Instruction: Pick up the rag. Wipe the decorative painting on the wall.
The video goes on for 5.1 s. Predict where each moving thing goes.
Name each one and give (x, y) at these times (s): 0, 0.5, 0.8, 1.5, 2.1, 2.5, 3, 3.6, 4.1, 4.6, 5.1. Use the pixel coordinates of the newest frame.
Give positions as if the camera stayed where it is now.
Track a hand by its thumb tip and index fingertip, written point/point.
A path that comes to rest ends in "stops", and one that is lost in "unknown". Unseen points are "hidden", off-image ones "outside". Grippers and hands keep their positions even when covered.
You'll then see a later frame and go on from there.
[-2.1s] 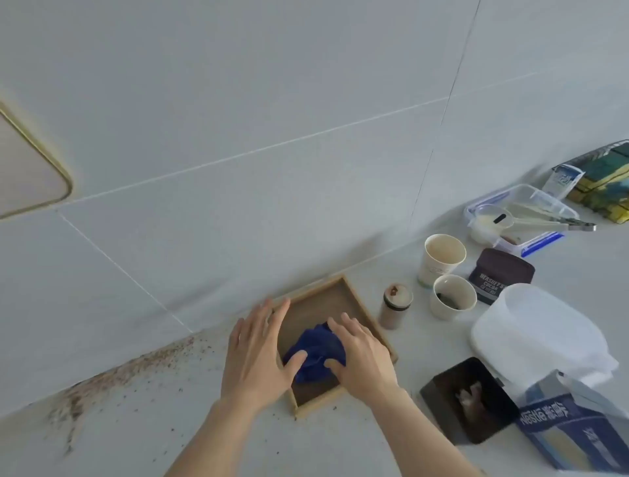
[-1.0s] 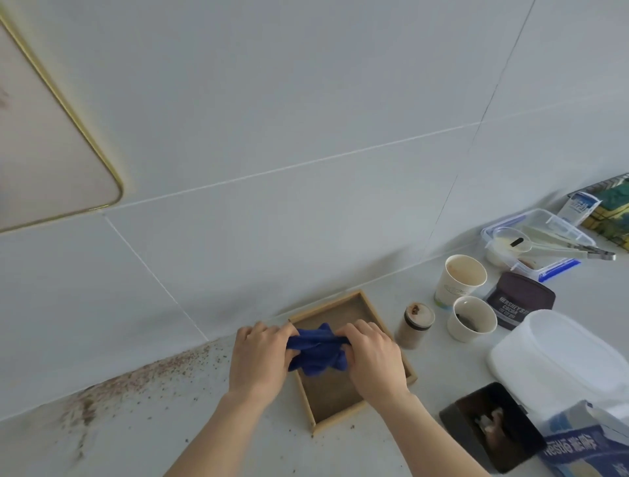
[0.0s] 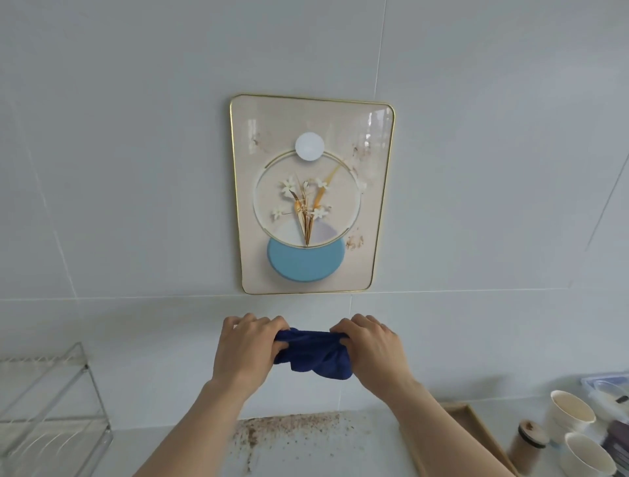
dark blue rag: (314, 352) (322, 287) (340, 291) (355, 228) (353, 247) (363, 199) (361, 219) (358, 282) (387, 145) (353, 157) (369, 142)
left hand: (280, 329)/(285, 325) (298, 281)/(295, 278) (337, 290)/(334, 279) (329, 237)/(322, 206) (325, 235)/(322, 205) (323, 235)/(321, 205) (323, 233)/(320, 204) (329, 230)/(321, 205) (337, 189)/(320, 145) (338, 195)/(318, 149) (341, 207)/(318, 148)
right hand: (350, 339)/(335, 334) (355, 268)/(343, 270) (338, 267)/(331, 277) (362, 240)/(361, 217) (348, 261)/(338, 244) (360, 211)/(357, 195) (366, 237)/(353, 219) (375, 309)/(350, 290) (389, 154)/(396, 125) (351, 172)/(345, 153) (374, 162)/(363, 142)

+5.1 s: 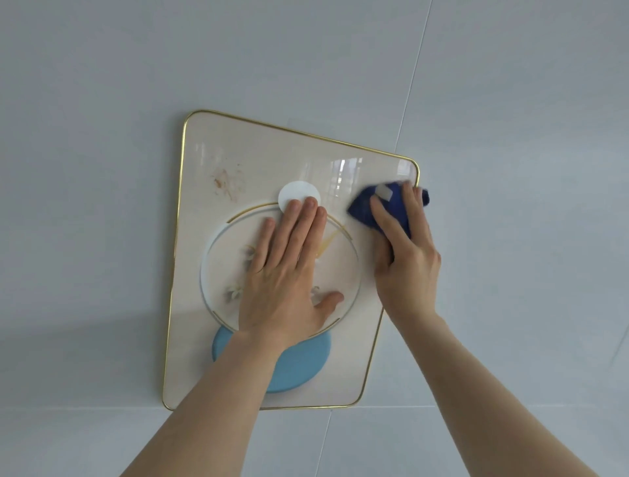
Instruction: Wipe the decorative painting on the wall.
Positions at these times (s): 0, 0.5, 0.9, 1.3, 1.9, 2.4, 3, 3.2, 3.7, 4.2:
dark blue rag: (385, 207) (374, 229) (369, 261) (351, 317) (260, 213) (241, 187) (204, 180) (215, 199) (248, 224) (283, 276)
left hand: (333, 287)/(312, 204) (336, 287)/(311, 203) (333, 290)/(311, 203) (329, 295)/(313, 210) (252, 269)/(160, 187) (249, 266)/(163, 192) (235, 269)/(167, 193) (221, 268)/(162, 194) (236, 271)/(171, 194) (244, 278)/(174, 194)
right hand: (387, 233)/(374, 204) (379, 255)/(364, 226) (387, 293)/(360, 264) (367, 333)/(343, 308) (270, 233)/(240, 206) (252, 199)/(217, 178) (201, 184)/(190, 169) (218, 204)/(202, 192) (261, 237)/(237, 214) (289, 298)/(261, 269)

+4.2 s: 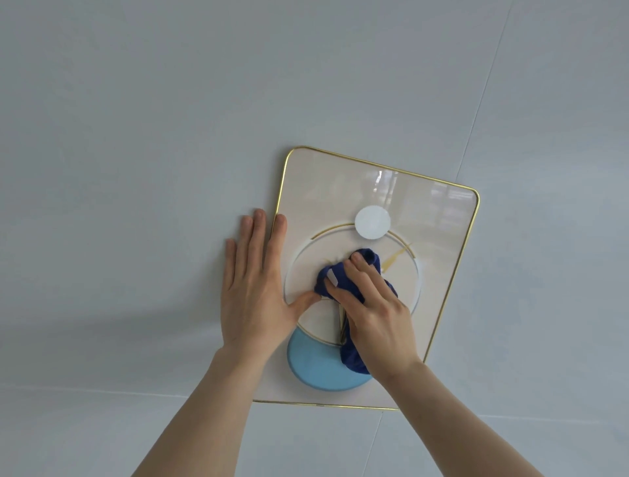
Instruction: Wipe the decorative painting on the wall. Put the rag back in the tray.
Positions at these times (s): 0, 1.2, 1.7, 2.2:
dark blue rag: (352, 287) outside outside outside
left hand: (321, 288)/(271, 214) (435, 452)/(438, 451) outside outside
right hand: (356, 307)/(334, 281) outside/(465, 464) outside outside

